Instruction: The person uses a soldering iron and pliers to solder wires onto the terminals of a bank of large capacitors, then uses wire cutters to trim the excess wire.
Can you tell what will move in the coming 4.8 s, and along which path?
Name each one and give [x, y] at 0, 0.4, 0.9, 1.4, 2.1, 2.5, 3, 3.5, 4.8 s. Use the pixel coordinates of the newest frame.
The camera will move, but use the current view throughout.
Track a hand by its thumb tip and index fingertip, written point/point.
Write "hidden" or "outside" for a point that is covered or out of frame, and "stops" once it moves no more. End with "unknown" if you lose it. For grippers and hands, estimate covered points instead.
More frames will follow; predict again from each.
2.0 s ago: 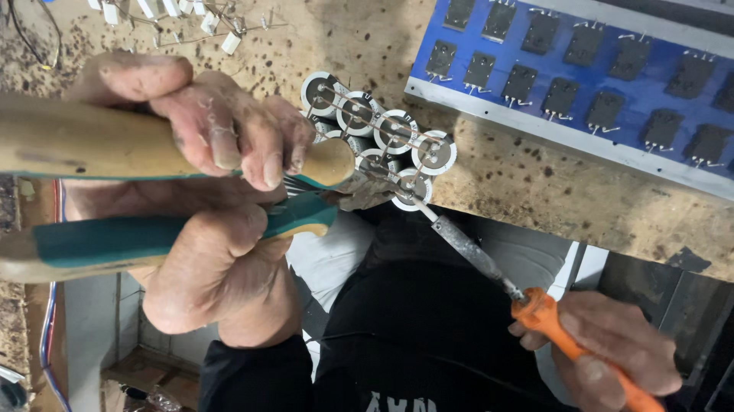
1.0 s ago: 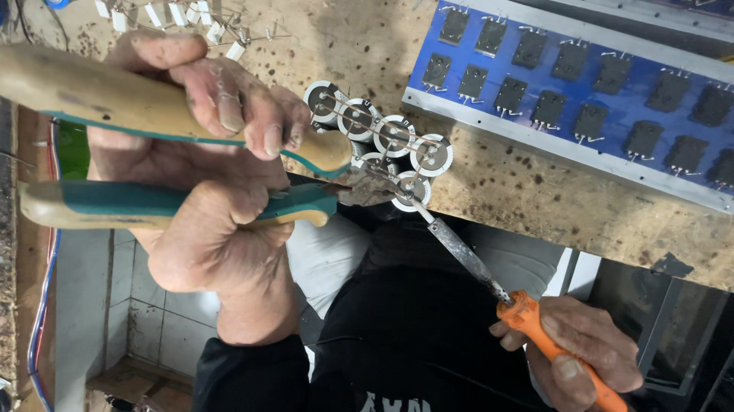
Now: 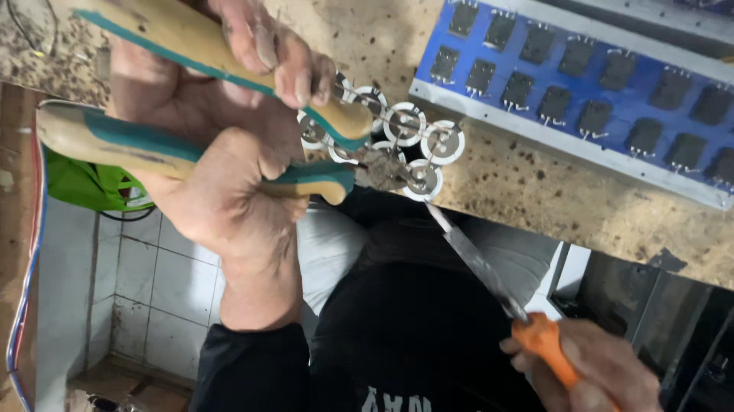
pliers with teal and tan handles: hidden [294, 118] [349, 127] [368, 105] [395, 136] [391, 147] [397, 144] [390, 146] [240, 102]
orange-handled soldering iron: [531, 330] [526, 309] [591, 284] [519, 328] [515, 306] [504, 323] [496, 328] [490, 328] hidden
left hand: [285, 110]/[232, 67] [279, 137]/[226, 47] [254, 149]/[206, 19] [237, 84]/[228, 31] [262, 144]/[264, 77] [269, 160]/[266, 87] [269, 150]/[263, 92] [263, 155]/[224, 44] [259, 123]/[268, 57]
right hand: [578, 381]/[563, 319] [580, 353]/[560, 318] [555, 281]/[533, 262] [567, 372]/[551, 333] [567, 356]/[552, 318] [550, 373]/[534, 327] [521, 393]/[514, 349] [501, 386]/[505, 348] unknown

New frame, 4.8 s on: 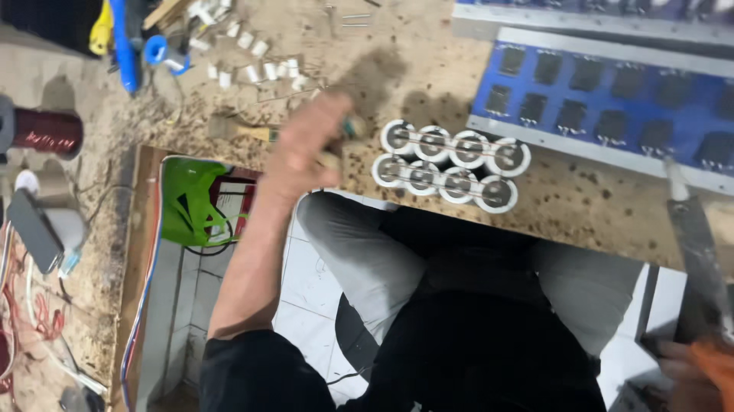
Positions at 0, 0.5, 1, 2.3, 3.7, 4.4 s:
pliers with teal and tan handles: [342, 135] [397, 57] [388, 80] [369, 88] stops
orange-handled soldering iron: hidden [717, 351] [716, 369] [638, 382] [683, 334] [673, 335]
small wooden brush with green tip: [243, 130] [243, 130] hidden [489, 252] [488, 248] [498, 245]
left hand: [340, 156]/[349, 103] [410, 83]/[415, 29] [372, 88]/[382, 33] [457, 273]/[456, 258] [468, 289]/[458, 298] [434, 253]/[433, 225]

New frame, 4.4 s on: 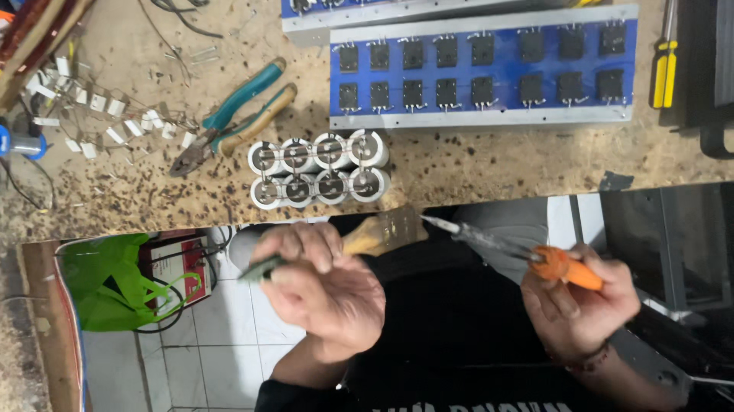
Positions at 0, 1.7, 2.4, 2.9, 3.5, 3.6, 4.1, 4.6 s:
pliers with teal and tan handles: [233, 121] [233, 121] [233, 121] [239, 113] [149, 103] [72, 118] [169, 294] [279, 266]
orange-handled soldering iron: [546, 262] [571, 275] [562, 245] [551, 246] [550, 260] [549, 267] [538, 275] [567, 272]
small wooden brush with green tip: [342, 245] [70, 206] [118, 154] stops
left hand: [286, 272]/[276, 247] [74, 202]/[73, 190] [122, 202]/[116, 182] [232, 147]/[199, 82] [160, 107]/[131, 61] [113, 120]/[50, 93] [203, 302]/[29, 278] [323, 252]/[314, 225]
right hand: [594, 259]/[571, 263] [584, 314]/[615, 296] [617, 276]/[595, 246] [556, 252]/[599, 264] [571, 292]/[596, 302] [544, 285]/[593, 304] [571, 307]/[579, 282] [562, 287]/[620, 294]

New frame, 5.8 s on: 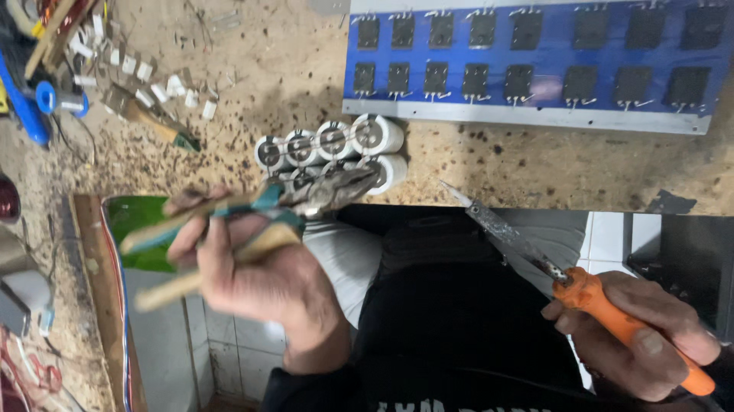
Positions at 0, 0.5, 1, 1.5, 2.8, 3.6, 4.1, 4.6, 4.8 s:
pliers with teal and tan handles: [252, 223] [247, 218] [350, 206] [517, 126] [149, 246] [59, 205] [45, 191] [28, 199] [32, 199]
orange-handled soldering iron: [575, 286] [592, 286] [609, 289] [629, 290] [523, 297] [537, 275] [528, 279] [519, 282] [515, 284]
left hand: [214, 221]/[190, 220] [324, 243]/[346, 210] [374, 214]/[420, 193] [480, 137]/[525, 116] [212, 225]/[195, 218] [186, 186]/[140, 192] [129, 167]/[143, 178] [167, 158]/[132, 169] [163, 157]/[141, 182]
right hand: [595, 309]/[605, 299] [641, 324]/[589, 301] [630, 321]/[654, 310] [683, 344]/[663, 302] [585, 345]/[571, 314] [606, 323]/[584, 271] unknown

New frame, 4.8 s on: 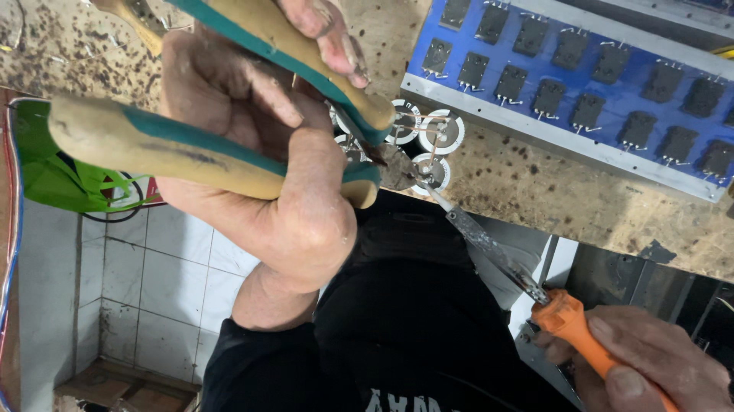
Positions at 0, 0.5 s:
left hand: [315, 93]/[283, 119] [306, 86]/[243, 29]
right hand: [613, 362]/[590, 315] [581, 359]/[582, 327]

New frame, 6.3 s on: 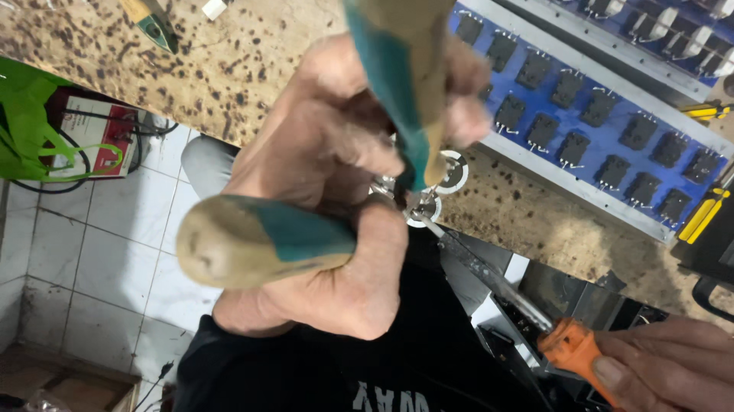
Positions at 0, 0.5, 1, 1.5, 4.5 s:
pliers with teal and tan handles: [356, 172] [335, 147] [312, 115] [362, 110] hidden
orange-handled soldering iron: hidden hidden [560, 352] [532, 347] hidden
left hand: [416, 196]/[388, 182] [387, 136]/[374, 94] [355, 81]/[363, 81] [341, 81]/[301, 57] outside

